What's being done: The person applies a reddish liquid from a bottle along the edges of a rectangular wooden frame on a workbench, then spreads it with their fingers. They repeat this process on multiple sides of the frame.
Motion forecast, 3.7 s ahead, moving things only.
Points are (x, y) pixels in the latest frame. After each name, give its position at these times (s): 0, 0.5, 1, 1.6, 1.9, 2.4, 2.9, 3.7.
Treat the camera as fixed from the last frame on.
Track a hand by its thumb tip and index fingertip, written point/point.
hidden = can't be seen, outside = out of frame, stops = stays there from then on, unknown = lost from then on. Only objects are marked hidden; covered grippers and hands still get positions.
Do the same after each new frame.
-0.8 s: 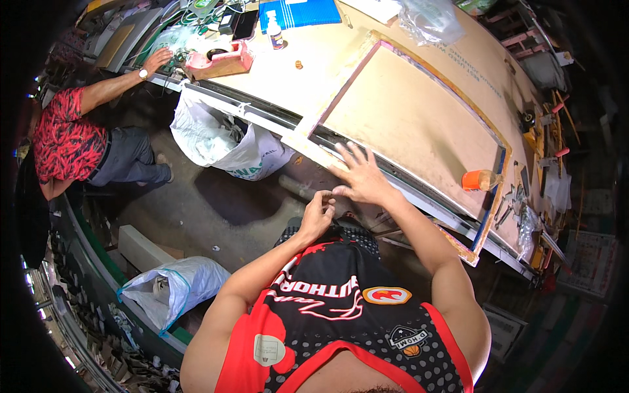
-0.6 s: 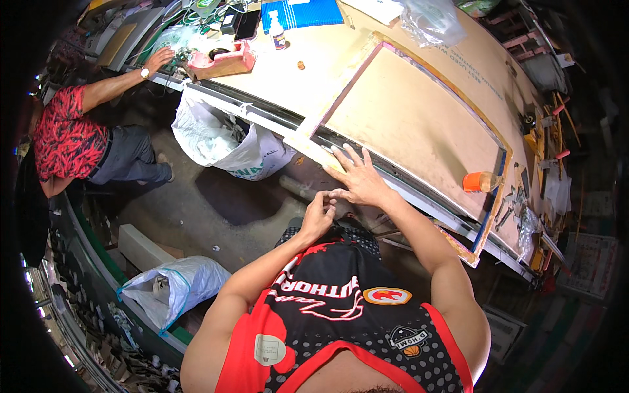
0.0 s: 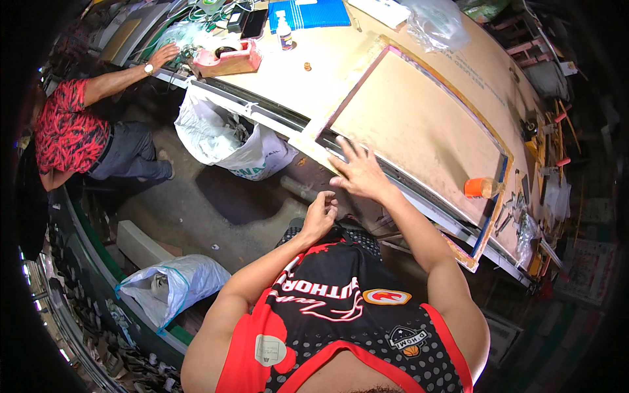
right hand: (331, 183)/(331, 156) (326, 187)/(322, 160) (322, 178)/(321, 151) (314, 168)/(315, 140) (310, 169)/(309, 141) (300, 166)/(299, 140) (301, 160)/(302, 136) (309, 166)/(308, 140)

